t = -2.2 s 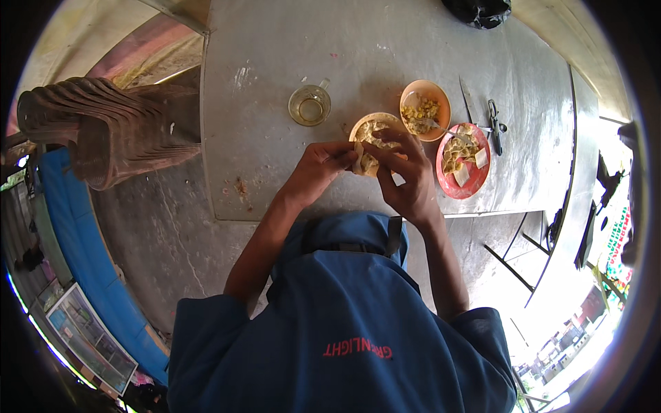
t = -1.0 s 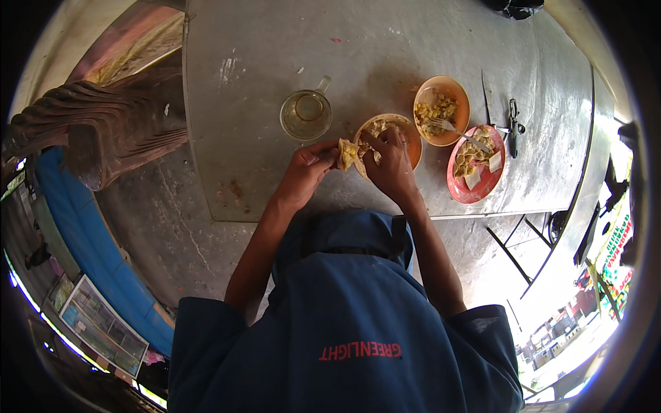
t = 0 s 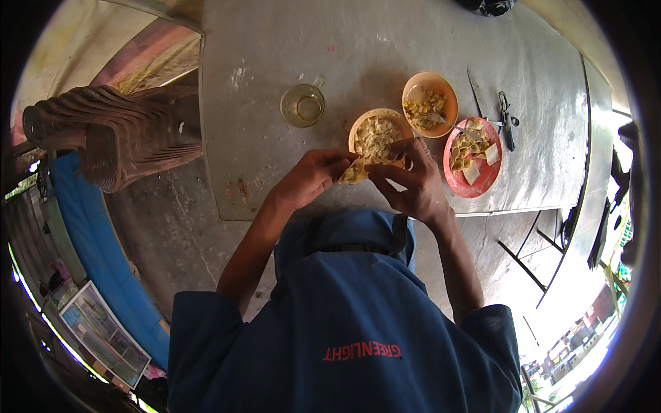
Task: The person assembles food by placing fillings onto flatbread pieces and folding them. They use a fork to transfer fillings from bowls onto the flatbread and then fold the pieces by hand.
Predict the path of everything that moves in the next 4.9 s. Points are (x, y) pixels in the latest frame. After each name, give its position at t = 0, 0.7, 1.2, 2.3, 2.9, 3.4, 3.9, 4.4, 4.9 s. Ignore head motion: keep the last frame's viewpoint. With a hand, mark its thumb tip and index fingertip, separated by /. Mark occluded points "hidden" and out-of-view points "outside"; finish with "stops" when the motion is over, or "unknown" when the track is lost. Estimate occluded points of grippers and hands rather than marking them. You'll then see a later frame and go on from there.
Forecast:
folded flatbread piece with filling: (354, 171) (378, 188) (433, 187) (491, 191) (462, 212) (475, 250) (477, 277) (492, 250) (506, 152)
left hand: (345, 162)/(359, 158) (360, 176)/(375, 170) (415, 198)/(420, 168) (464, 188)/(466, 175) (436, 207)/(437, 201) (453, 239)/(454, 233) (461, 271)/(461, 266) (475, 248)/(474, 240) (471, 228)/(462, 216)
right hand: (377, 178)/(371, 166) (389, 199)/(391, 189) (435, 191)/(440, 180) (484, 188)/(504, 193) (464, 214)/(476, 201) (481, 238)/(490, 241) (479, 272)/(484, 261) (487, 252)/(487, 239) (491, 154)/(494, 133)

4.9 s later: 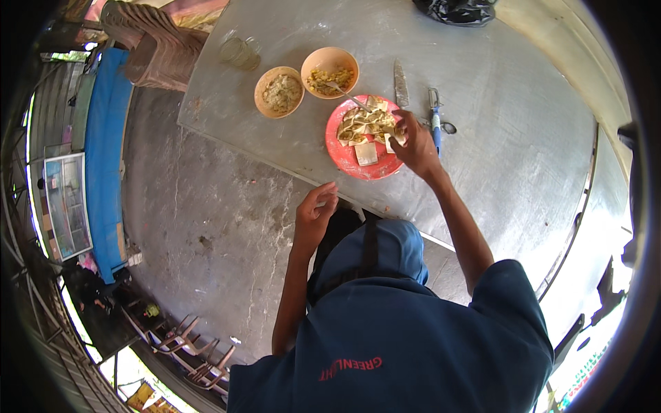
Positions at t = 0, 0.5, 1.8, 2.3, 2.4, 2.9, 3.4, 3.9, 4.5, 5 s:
folded flatbread piece with filling: (399, 132) (371, 101) (363, 103) stops
pale square flatbread piece: (391, 144) (391, 144) (400, 143) (404, 153) (392, 142) (235, 150) (247, 177) (316, 234) (382, 308) (401, 273)
left hand: (334, 200)/(332, 185) (306, 229)/(303, 220) (277, 174)/(280, 164) (238, 163)/(243, 154) (235, 163)/(240, 153) (240, 152)/(248, 145) (246, 177)/(251, 169) (311, 234)/(310, 225) (379, 303)/(377, 299) (399, 270)/(397, 261)
right hand: (393, 139)/(396, 114) (373, 108)/(365, 82) (398, 149)/(406, 124) (413, 145)/(418, 144) (397, 134)/(403, 131) (237, 147)/(241, 142) (247, 171)/(249, 171) (314, 224)/(311, 224) (383, 304)/(378, 303) (404, 257)/(401, 259)

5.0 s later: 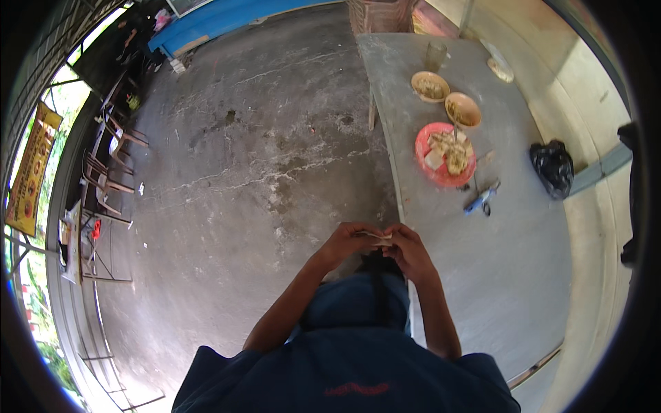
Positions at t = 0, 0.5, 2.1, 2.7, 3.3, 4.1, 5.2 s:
pale square flatbread piece: (378, 239) (355, 199) (290, 71) (292, 78) (321, 84) (447, 75) (459, 102)
left hand: (373, 241)/(379, 234) (359, 200)/(356, 193) (288, 67)/(294, 70) (292, 78)/(297, 81) (325, 80)/(324, 85) (445, 69)/(445, 75) (460, 95)/(459, 102)
right hand: (389, 234)/(386, 233) (365, 197)/(360, 194) (293, 74)/(297, 75) (294, 80)/(296, 81) (408, 130)/(417, 130) (455, 135)/(459, 133) (458, 124)/(457, 129)

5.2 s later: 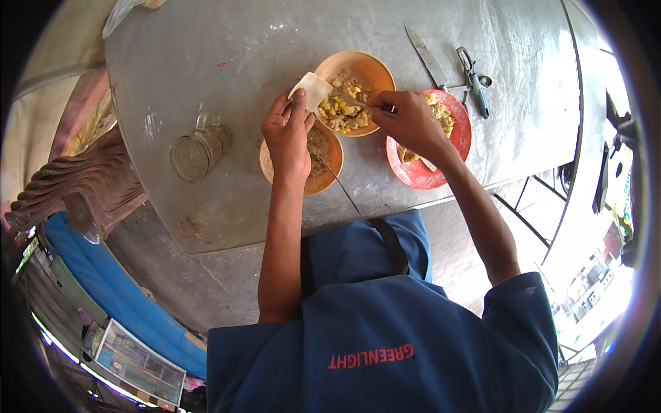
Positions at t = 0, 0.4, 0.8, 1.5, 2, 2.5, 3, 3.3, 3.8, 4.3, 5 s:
pale square flatbread piece: (311, 91) (317, 101) (314, 114) (317, 111) (316, 112) (318, 108) (334, 98) (372, 96) (419, 173) (416, 214) (361, 211)
metal fork: (364, 105) (389, 99) (384, 111) (390, 115) (393, 115) (366, 94) (387, 95) (411, 113) (453, 157) (453, 182) (427, 153)
left hand: (299, 91)/(303, 85) (305, 101)/(310, 93) (299, 119)/(305, 110) (300, 118)/(309, 111) (302, 118)/(312, 112) (305, 114)/(314, 110) (319, 105)/(328, 98) (353, 106)/(367, 94) (396, 183)/(410, 164) (415, 209)/(413, 191) (358, 212)/(355, 199)
right hand: (379, 111)/(378, 109) (404, 112)/(405, 106) (396, 122)/(397, 121) (404, 126)/(403, 126) (409, 129)/(408, 125) (381, 100)/(376, 99) (403, 107)/(395, 96) (426, 125)/(423, 120) (457, 158)/(463, 159) (463, 169)/(461, 177) (446, 150)/(439, 149)

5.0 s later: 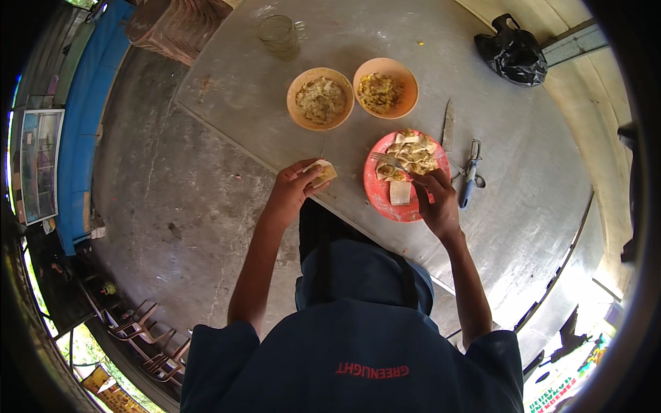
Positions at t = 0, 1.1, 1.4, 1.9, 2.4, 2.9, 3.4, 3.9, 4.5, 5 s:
pale square flatbread piece: (320, 172) (294, 177) (310, 189) (266, 173) (279, 92) (329, 68) (367, 84) (380, 96) (379, 102) (379, 102)
metal fork: (403, 168) (430, 90) (428, 87) (412, 102) (400, 126) (391, 128) (384, 136) (386, 141) (401, 135) (410, 110)
left hand: (319, 168)/(324, 161) (299, 181)/(295, 165) (318, 197)/(308, 177) (274, 183)/(266, 163) (277, 88)/(284, 80) (329, 63)/(338, 63) (376, 91)/(379, 83) (389, 105)/(390, 93) (378, 104)/(379, 97) (372, 94)/(378, 92)
right hand: (417, 185)/(413, 174) (440, 97)/(438, 93) (439, 90)/(438, 89) (422, 105)/(422, 107) (405, 122)/(404, 125) (392, 127)/(395, 129) (382, 139)/(386, 137) (387, 147)/(391, 144) (412, 140)/(413, 139) (418, 123)/(423, 107)

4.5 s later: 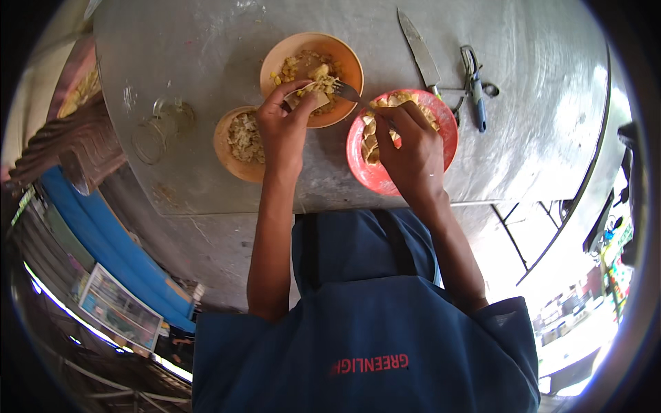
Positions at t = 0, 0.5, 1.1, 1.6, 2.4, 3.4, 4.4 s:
pale square flatbread piece: (313, 88) (311, 105) (297, 228) (279, 303) (256, 249) (232, 173) (217, 161)
metal fork: (367, 104) (355, 82) (374, 86) stops
left hand: (313, 93)/(307, 79) (294, 109)/(300, 89) (286, 235)/(290, 209) (289, 311)/(272, 300) (257, 258)/(247, 229) (224, 178)/(229, 154) (204, 165)/(215, 145)
right hand: (382, 118)/(383, 115) (377, 112)/(369, 89) (313, 230)/(307, 222) (293, 299)/(287, 298) (275, 253)/(264, 249) (250, 196)/(229, 174) (241, 140)/(248, 121)

